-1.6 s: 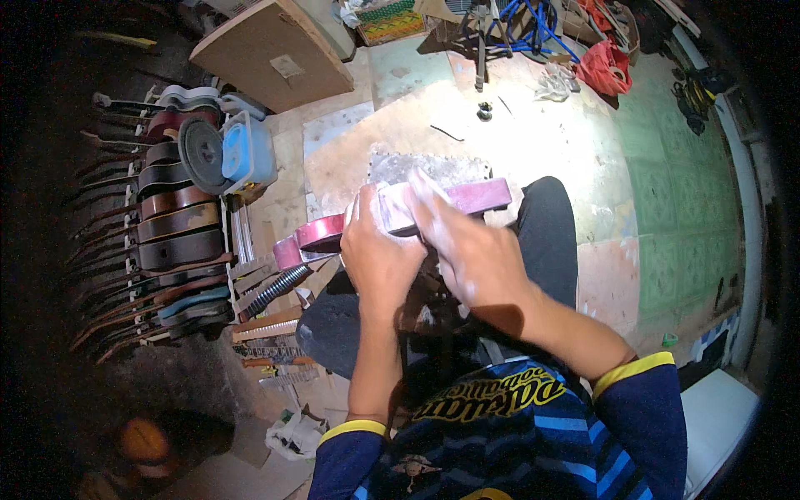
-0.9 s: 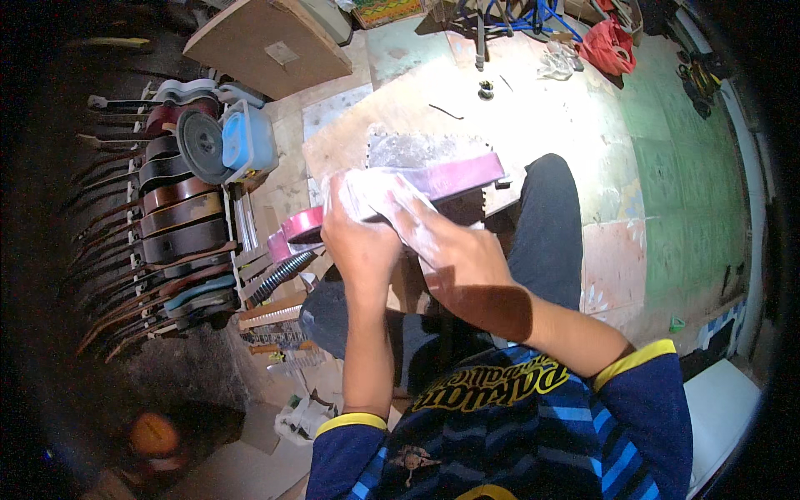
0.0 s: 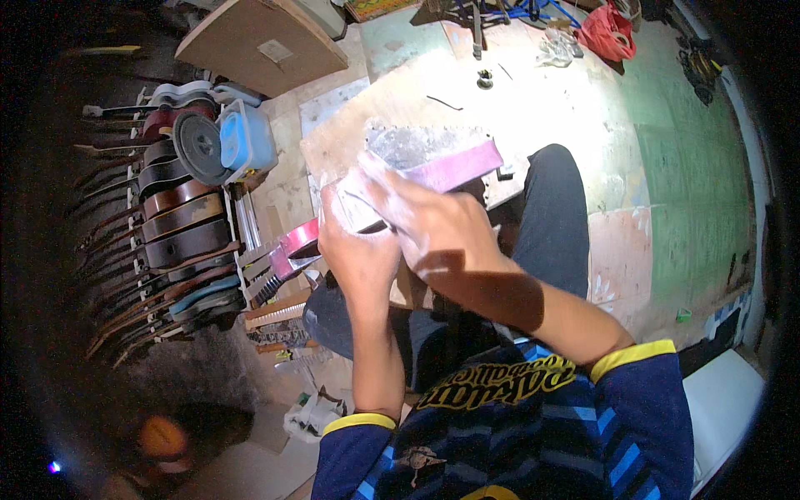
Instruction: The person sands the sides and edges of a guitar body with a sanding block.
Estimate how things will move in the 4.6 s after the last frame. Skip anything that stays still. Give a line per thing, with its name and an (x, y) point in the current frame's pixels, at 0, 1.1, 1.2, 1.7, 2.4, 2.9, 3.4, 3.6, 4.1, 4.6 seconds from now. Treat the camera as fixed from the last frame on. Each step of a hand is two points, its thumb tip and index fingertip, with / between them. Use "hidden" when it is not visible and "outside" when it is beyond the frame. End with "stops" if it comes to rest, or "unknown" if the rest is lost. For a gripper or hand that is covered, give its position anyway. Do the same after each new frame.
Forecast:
pink guitar body: (394, 203) (380, 211) (376, 212) (379, 217) (402, 224) stops
gray sandpaper sheet: (365, 190) (422, 194) (421, 198) (427, 198) (402, 176) (373, 118) (338, 103) (350, 109) (369, 116) (395, 119)
thick sanding block: hidden (504, 158) (504, 158) (504, 158) (504, 158) (511, 134) (516, 118) (472, 70) (381, 101) (392, 98)
thin sanding pad: hidden hidden hidden hidden (423, 171) (464, 102) hidden hidden hidden hidden
left hand: (384, 194)/(354, 184) (333, 207)/(328, 200) (318, 211)/(325, 202) (380, 240)/(330, 200) (381, 181)/(372, 164) (359, 139)/(352, 136) (325, 125)/(303, 119) (335, 129)/(319, 123) (359, 126)/(344, 121) (390, 137)/(365, 121)
right hand: (409, 234)/(365, 193) (455, 239)/(423, 193) (454, 241)/(424, 195) (457, 240)/(431, 194) (416, 183)/(394, 172) (453, 109)/(453, 97) (508, 110)/(513, 112) (476, 76)/(466, 62) (389, 139)/(369, 89) (423, 121)/(382, 97)

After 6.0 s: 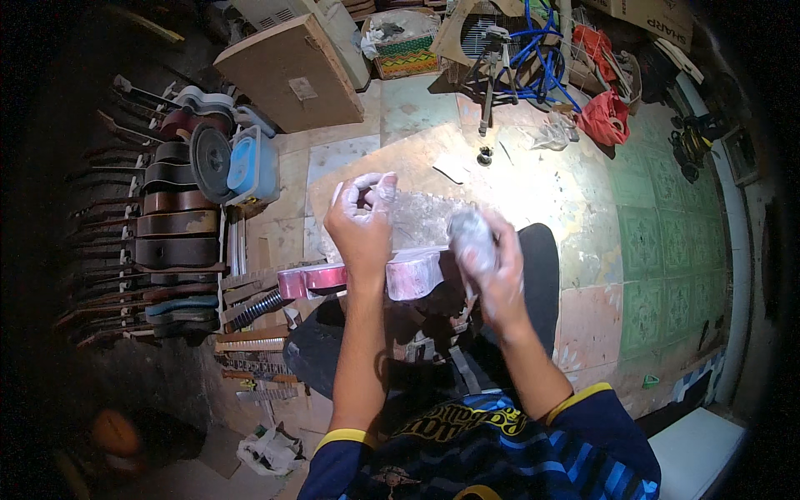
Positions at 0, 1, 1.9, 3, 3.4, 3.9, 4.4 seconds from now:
pink guitar body: (400, 275) (372, 277) (423, 260) (410, 264) (411, 267) (420, 259) (407, 270)
gray sandpaper sheet: (471, 240) (455, 236) (463, 271) (457, 272) (457, 249) (484, 245) (458, 273)
thick sanding block: (469, 234) (454, 232) (460, 269) (455, 269) (455, 246) (482, 242) (456, 269)
left hand: (385, 176)/(379, 181) (443, 253)/(421, 231) (449, 259)/(428, 242) (441, 268)/(424, 243) (438, 264)/(424, 243) (448, 265)/(420, 237) (390, 259)/(402, 250)
right hand: (456, 251)/(474, 211) (446, 268)/(462, 227) (448, 275)/(466, 232) (440, 274)/(461, 231) (440, 278)/(459, 233) (474, 244)/(482, 219) (451, 279)/(459, 248)

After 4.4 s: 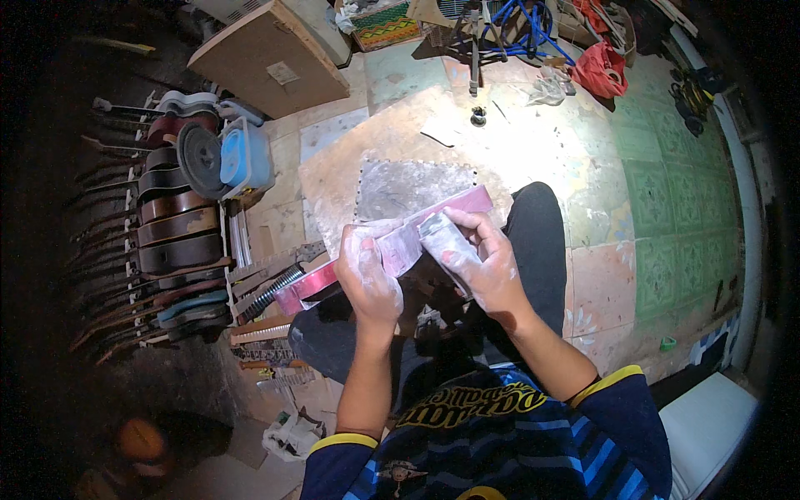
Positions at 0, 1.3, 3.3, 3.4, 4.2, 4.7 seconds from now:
pink guitar body: (394, 247) (409, 239) (408, 242) (409, 239) (377, 233) (367, 243)
gray sandpaper sheet: (448, 245) (482, 248) (484, 238) (483, 232) (465, 245) (415, 253)
thick sanding block: (445, 241) (480, 246) (481, 236) (481, 229) (462, 242) (412, 250)
left hand: (369, 239)/(383, 228) (419, 243)/(423, 239) (405, 245)/(364, 235) (405, 247)/(366, 238) (323, 237)/(336, 220) (333, 249)/(345, 227)
right hand: (439, 253)/(446, 217) (464, 277)/(480, 228) (468, 256)/(480, 208) (468, 256)/(480, 209) (457, 253)/(461, 217) (412, 274)/(418, 226)

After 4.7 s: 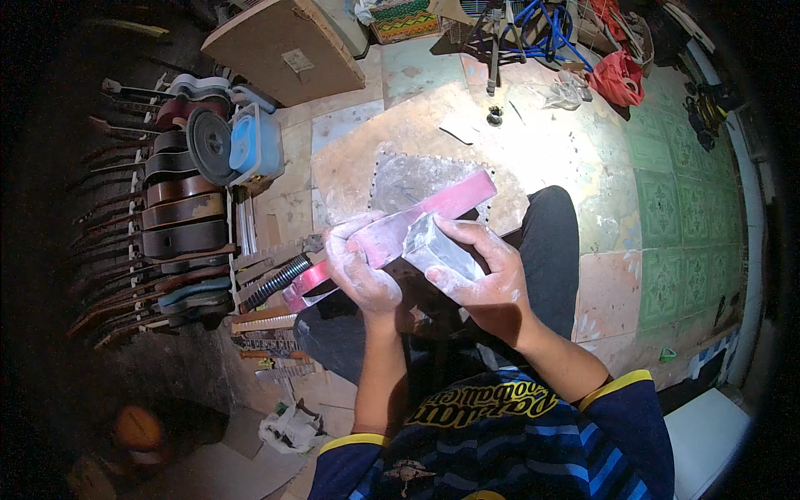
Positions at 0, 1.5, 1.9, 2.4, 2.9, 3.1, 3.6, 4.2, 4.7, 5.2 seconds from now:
pink guitar body: (388, 237) (352, 223) (363, 199) (369, 192) (373, 189) (369, 191) (377, 189) (426, 204) (399, 194) (398, 192)
gray sandpaper sheet: (438, 250) (455, 222) (463, 190) (467, 180) (468, 180) (464, 200) (472, 184) (498, 199) (451, 195) (460, 208)
thick sanding block: (435, 247) (453, 219) (460, 187) (466, 176) (467, 176) (462, 197) (470, 180) (497, 195) (448, 191) (458, 204)
left hand: (352, 241)/(364, 219) (431, 239)/(410, 193) (439, 220)/(427, 168) (450, 215)/(437, 157) (446, 216)/(444, 163) (451, 219)/(446, 169) (457, 217)/(447, 167) (430, 186)/(429, 184) (394, 182)/(422, 175) (408, 187)/(435, 174)
right hand: (434, 272)/(441, 223) (451, 255)/(463, 217) (459, 222)/(467, 183) (459, 211)/(478, 174) (457, 214)/(479, 177) (458, 224)/(476, 185) (463, 219)/(479, 181) (480, 214)/(505, 181) (439, 223)/(459, 179) (448, 228)/(468, 189)

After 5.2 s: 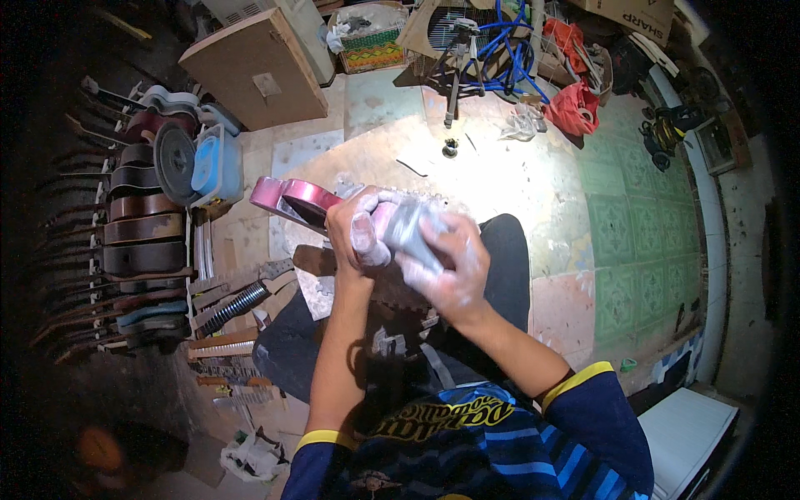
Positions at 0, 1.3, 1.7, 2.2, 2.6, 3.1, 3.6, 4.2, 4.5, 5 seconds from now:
pink guitar body: (356, 219) (353, 226) (353, 223) (356, 222) (363, 223) (368, 227) (365, 230) (340, 218) (346, 222) (362, 225)
gray sandpaper sheet: (414, 234) (425, 226) (423, 237) (423, 237) (431, 207) (450, 215) (463, 209) (428, 249) (427, 232) (460, 217)
thick sanding block: (411, 230) (423, 222) (420, 233) (421, 233) (428, 203) (448, 211) (460, 205) (425, 247) (424, 231) (457, 215)
left hand: (366, 214)/(390, 202) (380, 216)/(400, 203) (383, 204)/(398, 202) (383, 204)/(394, 197) (377, 204)/(392, 200) (383, 209)/(384, 197) (400, 237)/(363, 195) (425, 247)/(402, 205) (441, 249)/(414, 206) (463, 259)/(440, 214)
right hand: (402, 252)/(421, 216) (414, 253)/(431, 215) (409, 254)/(431, 217) (407, 252)/(432, 216) (410, 238)/(434, 201) (440, 222)/(459, 194) (449, 223)/(466, 189) (436, 264)/(431, 215) (441, 268)/(430, 216) (463, 258)/(446, 209)

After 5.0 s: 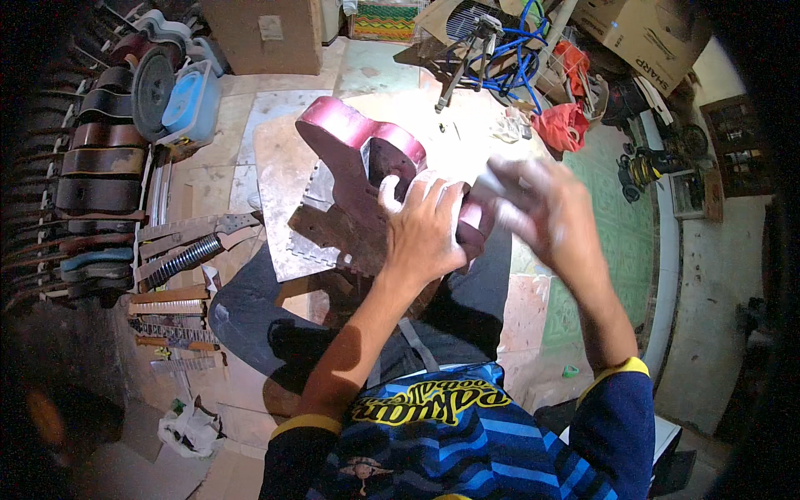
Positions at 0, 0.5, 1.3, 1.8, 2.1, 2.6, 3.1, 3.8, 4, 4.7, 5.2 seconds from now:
pink guitar body: (375, 181) (382, 182) (385, 174) (377, 163) (375, 159) (374, 177) (365, 200) (367, 197) (360, 195) (375, 191) (382, 207)
gray sandpaper sheet: (502, 191) (507, 194) (497, 210) (474, 214) (454, 197) (457, 190) (422, 226) (428, 246) (431, 251) (435, 265) (410, 216)
thick sanding block: (500, 189) (505, 192) (495, 208) (472, 211) (453, 194) (455, 187) (420, 222) (427, 242) (429, 246) (432, 262) (408, 213)
left hand: (473, 236)/(462, 187) (463, 228)/(466, 192) (460, 231)/(456, 154) (448, 223)/(455, 162) (425, 215)/(423, 153) (403, 187)/(369, 134) (341, 188)/(359, 179) (366, 246)/(370, 215) (370, 251)/(374, 221) (396, 260)/(366, 189) (384, 245)/(352, 163)
right hand: (494, 232)/(492, 180) (499, 227)/(492, 186) (496, 234)/(504, 184) (477, 235)/(494, 193) (449, 217)/(481, 180) (442, 193)/(463, 175) (412, 231)/(427, 207) (415, 255)/(419, 227) (418, 267)/(430, 235) (424, 278)/(431, 228) (407, 246)/(409, 201)

